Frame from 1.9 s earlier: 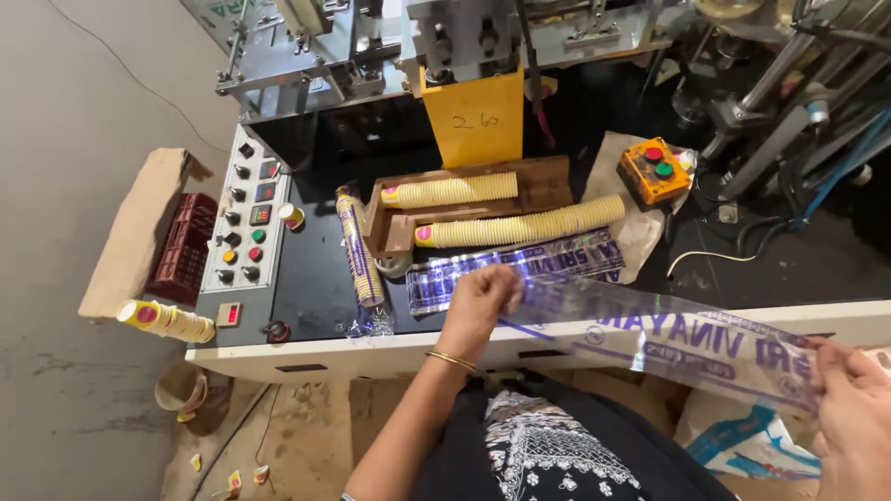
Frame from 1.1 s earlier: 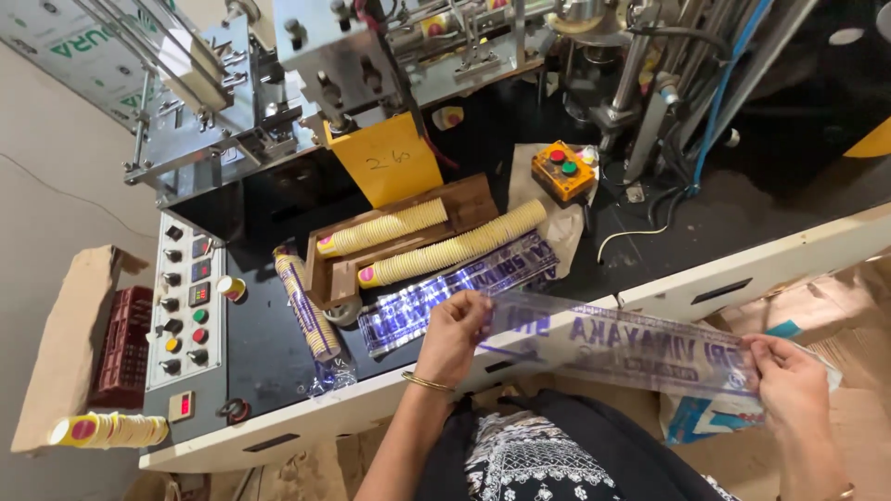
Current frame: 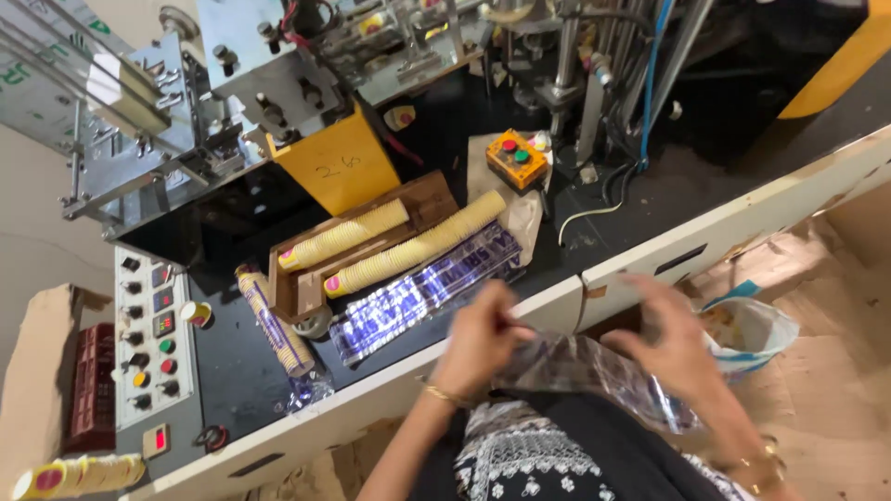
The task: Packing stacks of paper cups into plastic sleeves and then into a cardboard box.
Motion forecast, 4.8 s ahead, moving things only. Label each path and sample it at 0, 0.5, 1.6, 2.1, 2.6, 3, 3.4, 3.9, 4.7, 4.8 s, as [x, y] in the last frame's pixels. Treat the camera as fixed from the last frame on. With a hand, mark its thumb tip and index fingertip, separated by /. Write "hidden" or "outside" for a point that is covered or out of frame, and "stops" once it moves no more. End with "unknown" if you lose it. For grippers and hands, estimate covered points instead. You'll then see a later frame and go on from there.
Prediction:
clear plastic sleeve with purple print: [585, 367] [534, 336] [511, 350] [488, 359] [405, 339] [436, 326] [432, 318] [444, 318] [538, 290] [515, 313]
left hand: [528, 327]/[505, 315] [510, 342]/[506, 315] [485, 330]/[483, 340] [454, 327]/[456, 335] [269, 311]/[284, 313] [305, 314]/[308, 315] [311, 280]/[311, 279] [327, 268]/[330, 266] [520, 339]/[520, 307] [499, 323]/[503, 300]
right hand: [604, 338]/[620, 281] [552, 333]/[550, 322] [518, 322]/[514, 318] [501, 328]/[498, 326] [524, 343]/[524, 346] [573, 294]/[564, 304] [574, 325]/[569, 321] [598, 345]/[591, 343] [565, 317]/[570, 324] [540, 317]/[542, 321]

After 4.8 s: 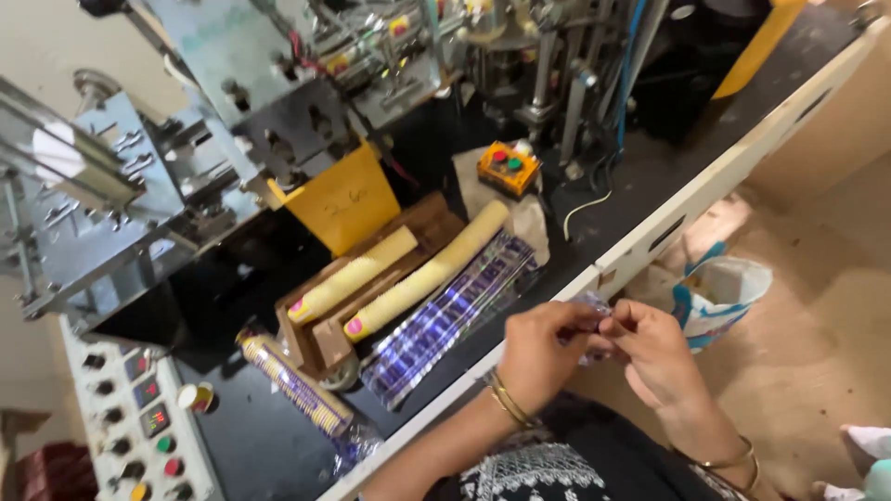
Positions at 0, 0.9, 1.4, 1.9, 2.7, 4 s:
clear plastic sleeve with purple print: [594, 323] [548, 334] [633, 266] [501, 303] [414, 304] [504, 229]
stack of yellow paper cups: [354, 276] [354, 276] [354, 276] [361, 276] [348, 288] [564, 370]
left hand: [595, 334]/[592, 311] [532, 310]/[525, 310] [569, 354]/[565, 340] [305, 320]/[296, 298] [297, 305]/[283, 286] [501, 281]/[479, 250]
right hand: [611, 322]/[611, 326] [553, 306]/[549, 304] [657, 227]/[647, 230] [412, 249]/[415, 253] [440, 276]/[447, 279] [528, 244]/[529, 239]

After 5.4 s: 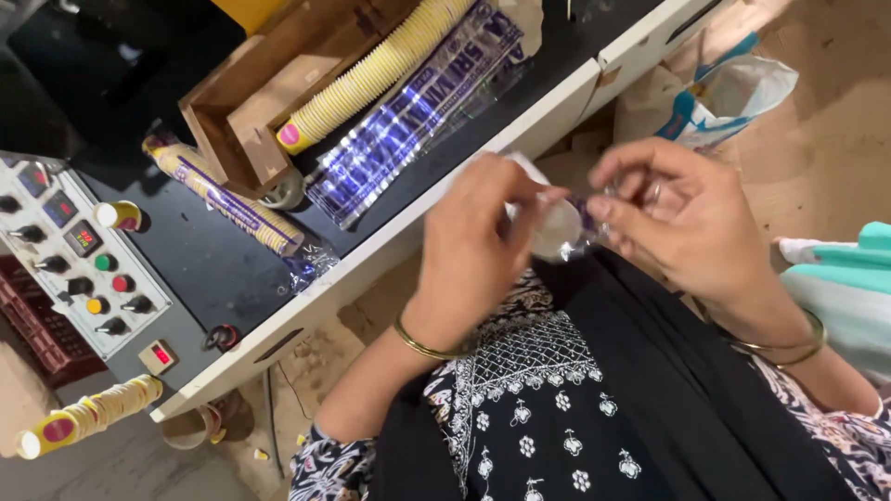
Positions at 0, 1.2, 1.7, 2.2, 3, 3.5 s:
clear plastic sleeve with purple print: [564, 225] [497, 246] [512, 257] [515, 191] [494, 227] [400, 302]
stack of yellow paper cups: [555, 227] [497, 284] [518, 245] [536, 209] hidden hidden
left hand: [554, 195]/[527, 200] [475, 258]/[474, 266] [506, 209]/[519, 213] [505, 173]/[501, 155] [480, 218]/[478, 215] [409, 297]/[392, 286]
right hand: [596, 209]/[599, 192] [568, 234]/[554, 232] [510, 231]/[507, 230] [528, 199]/[537, 184] [507, 224]/[512, 216] [396, 306]/[389, 304]

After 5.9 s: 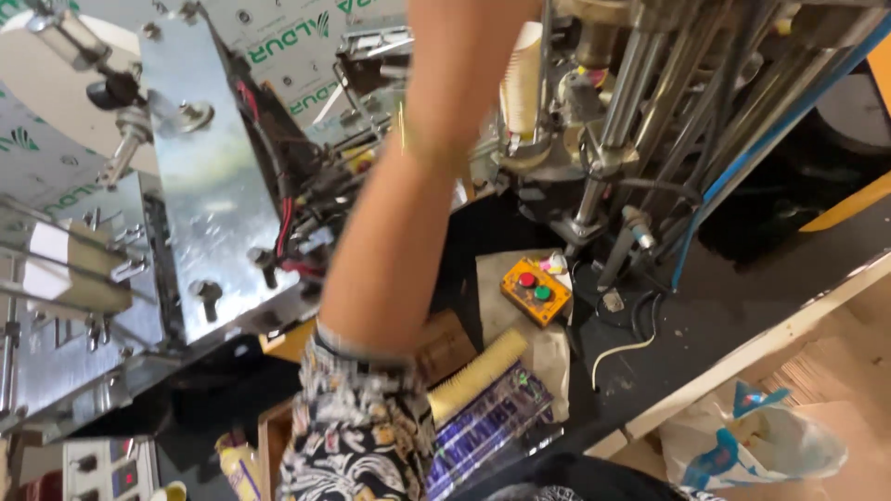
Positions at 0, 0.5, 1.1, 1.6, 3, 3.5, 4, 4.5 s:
stack of yellow paper cups: [523, 70] [438, 345] [373, 362] [379, 362] [401, 352] [397, 353] [387, 366] [374, 368]
left hand: [531, 4]/[508, 2] [358, 451]/[335, 403] [370, 383]/[353, 361] [377, 375]/[359, 359] outside outside outside outside

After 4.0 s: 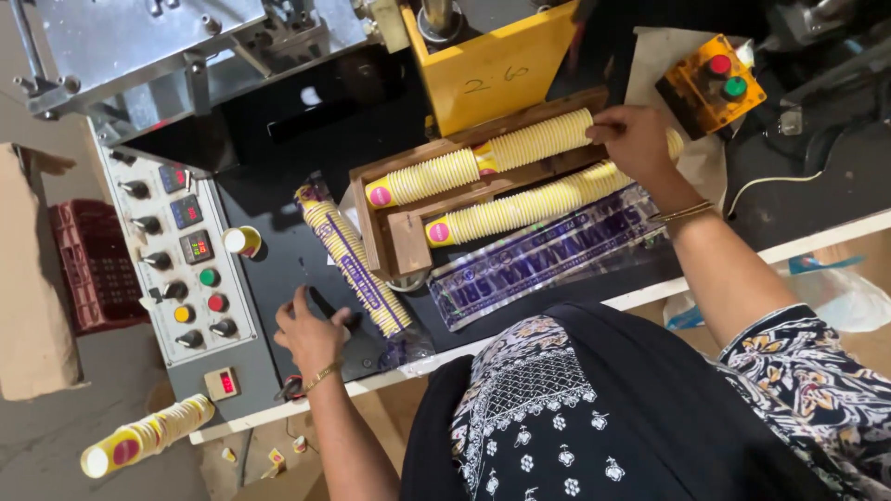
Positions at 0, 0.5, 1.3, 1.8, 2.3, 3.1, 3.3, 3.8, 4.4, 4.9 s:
long stack of yellow paper cups: [554, 199] [554, 199] [554, 199] [554, 199] [554, 199] [554, 199] [554, 199] [554, 199] [554, 199] [556, 170]
stack of yellow paper cups: [482, 161] [470, 160] [468, 163] [476, 157] [464, 151] [464, 156] [460, 157] [453, 153] [455, 159] [458, 147]
yellow paper cup: hidden hidden [595, 111] [461, 204] [273, 319] [273, 332] stops
small bunch of nested yellow paper cups: hidden hidden hidden hidden hidden [541, 131] [562, 123] [546, 119] [613, 113] [694, 118]
left hand: [349, 315]/[304, 286] [340, 325]/[303, 308] [574, 141]/[564, 108] [461, 218]/[447, 193] [291, 309]/[256, 293] [539, 152]/[537, 112] [536, 155]/[533, 114] [517, 143]/[511, 116] [542, 151]/[534, 113] [461, 218]/[453, 181]
right hand: [590, 132]/[594, 122] [572, 135]/[575, 131] [603, 126]/[604, 114] [572, 175]/[568, 161] [554, 131]/[557, 125] [538, 150]/[546, 142] [570, 138]/[572, 127] [555, 132]/[559, 121] [617, 128]/[624, 119] [696, 132]/[703, 125]

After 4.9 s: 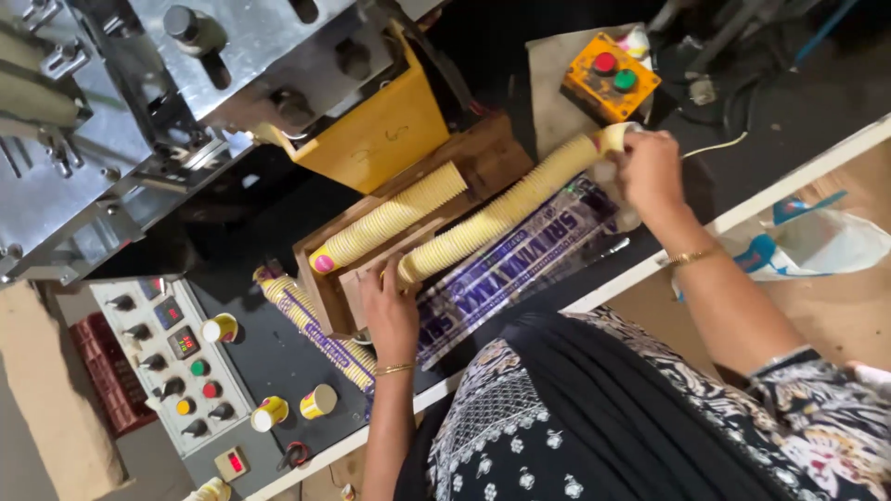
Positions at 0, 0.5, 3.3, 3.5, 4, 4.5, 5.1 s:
clear plastic sleeve with purple print: hidden hidden hidden [849, 447] [772, 414] [770, 417] [772, 435]
left hand: [415, 283]/[398, 253] [428, 297]/[422, 265] [541, 269]/[533, 259] [612, 298]/[608, 292] [762, 440]/[752, 428] [786, 443]/[780, 421] [786, 447]/[770, 422]

